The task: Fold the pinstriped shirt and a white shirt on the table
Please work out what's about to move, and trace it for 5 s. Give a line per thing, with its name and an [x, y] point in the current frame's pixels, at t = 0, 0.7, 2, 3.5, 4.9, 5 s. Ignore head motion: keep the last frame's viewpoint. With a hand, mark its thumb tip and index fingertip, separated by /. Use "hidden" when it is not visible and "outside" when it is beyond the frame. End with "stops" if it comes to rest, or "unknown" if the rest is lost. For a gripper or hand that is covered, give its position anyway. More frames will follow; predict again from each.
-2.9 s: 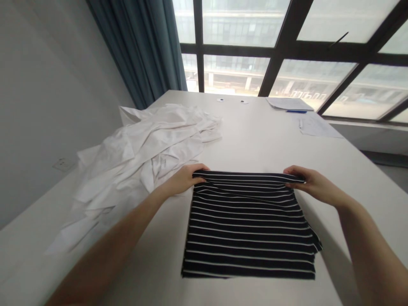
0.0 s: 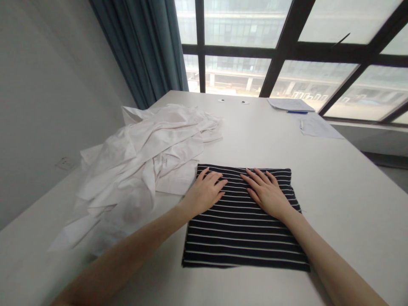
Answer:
black pinstriped shirt: [246, 216] [246, 216] [246, 217] [247, 221] [239, 234] [240, 234]
left hand: [224, 190]/[227, 182] [223, 206]/[228, 184] [197, 167]/[207, 165] [215, 280]/[232, 240] [214, 185]/[225, 175] [222, 195]/[231, 184]
right hand: [248, 188]/[241, 176] [257, 191]/[252, 176] [195, 260]/[198, 262] [295, 228]/[286, 217] [270, 222]/[268, 227] [275, 204]/[268, 205]

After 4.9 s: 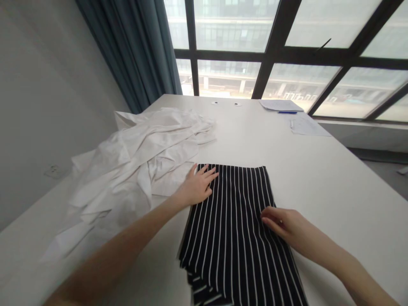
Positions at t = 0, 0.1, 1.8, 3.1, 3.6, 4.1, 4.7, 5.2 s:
black pinstriped shirt: [235, 231] [235, 231] [240, 230] [247, 247] [268, 247] [345, 218] [356, 207] [357, 204]
left hand: [209, 186]/[220, 175] [218, 195]/[226, 183] [194, 267]/[199, 260] [205, 186]/[211, 174] [202, 184]/[207, 176] [205, 185]/[207, 178] stops
right hand: [264, 218]/[262, 224] [268, 201]/[262, 202] [274, 169]/[272, 166] [247, 219]/[240, 202] [262, 197]/[258, 182] [308, 177]/[313, 174] [324, 175]/[327, 172] [323, 168]/[331, 164]

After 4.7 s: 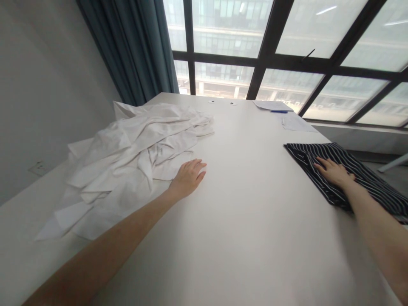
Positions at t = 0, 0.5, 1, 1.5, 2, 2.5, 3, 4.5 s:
black pinstriped shirt: [339, 178] [348, 179] stops
white button-up shirt: [140, 149] [140, 149] [140, 149] [143, 149] [160, 154] [160, 159] [157, 157] [206, 163]
left hand: [204, 171]/[206, 165] [204, 172]/[206, 165] [198, 168]/[202, 160] [143, 136]/[146, 140] [207, 164]/[210, 166] [178, 154]/[172, 143] [138, 122]/[143, 135] [202, 171]/[195, 175]
right hand: [312, 163]/[315, 161] [311, 157]/[318, 153] [255, 164]/[251, 159] [256, 164]/[252, 159] [256, 164]/[251, 159] [256, 164]/[252, 159] [229, 173]/[225, 171] [336, 137]/[341, 131]

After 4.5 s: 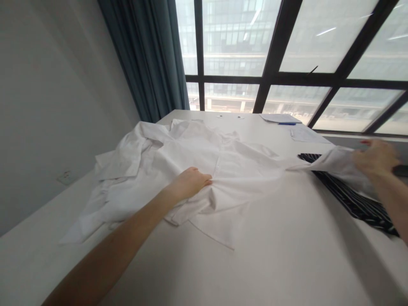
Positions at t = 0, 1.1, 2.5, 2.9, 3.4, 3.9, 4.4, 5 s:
white button-up shirt: [215, 174] [213, 188] [219, 194] [220, 195] [221, 196] [221, 196] [223, 196] [226, 200]
left hand: [212, 182]/[206, 186] [168, 184]/[170, 171] [185, 231]/[189, 219] [203, 282]/[217, 265] [157, 181]/[156, 173] [156, 182]/[161, 178] [159, 189]/[164, 183] [156, 207]/[155, 206]
right hand: [351, 148]/[356, 142] [312, 206]/[314, 223] [288, 217]/[280, 204] [318, 213]/[307, 224] [306, 193]/[302, 189] [283, 162]/[278, 163] [269, 170]/[268, 161] [276, 201]/[271, 188]

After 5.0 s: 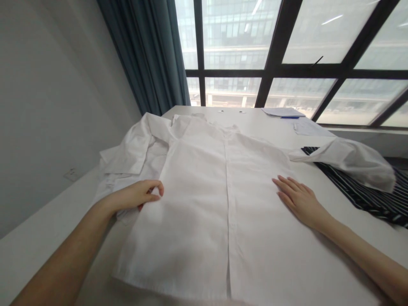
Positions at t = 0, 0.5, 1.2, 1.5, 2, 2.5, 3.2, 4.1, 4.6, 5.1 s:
left hand: [160, 199]/[160, 198] [210, 174]/[213, 172] [211, 165]/[209, 156] [211, 165]/[211, 156] [210, 164]/[210, 156] [210, 164]/[210, 156] [211, 165]/[212, 163] [179, 199]/[181, 182] [207, 167]/[207, 157] [208, 168]/[207, 158]
right hand: [279, 193]/[273, 181] [259, 172]/[252, 168] [260, 160]/[258, 154] [254, 165]/[249, 158] [229, 198]/[221, 183] [216, 267]/[196, 252] [241, 181]/[237, 171] stops

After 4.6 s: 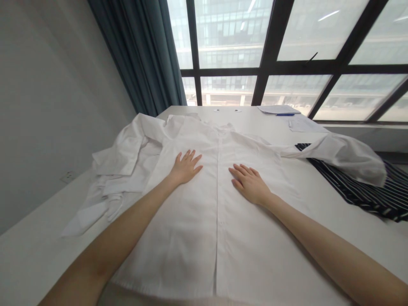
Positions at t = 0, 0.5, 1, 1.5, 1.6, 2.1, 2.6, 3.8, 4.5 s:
left hand: [201, 166]/[201, 157] [201, 168]/[200, 157] [219, 183]/[219, 169] [216, 180]/[218, 171] [217, 182]/[219, 174] [218, 191]/[225, 180] [225, 203]/[228, 188] [238, 173]/[241, 164] unknown
right hand: [234, 180]/[230, 169] [233, 180]/[230, 170] [240, 179]/[239, 167] [271, 175]/[269, 166] [272, 175]/[267, 167] [250, 260]/[230, 231] [254, 208]/[241, 192] [272, 146]/[273, 147] [267, 135]/[264, 135]

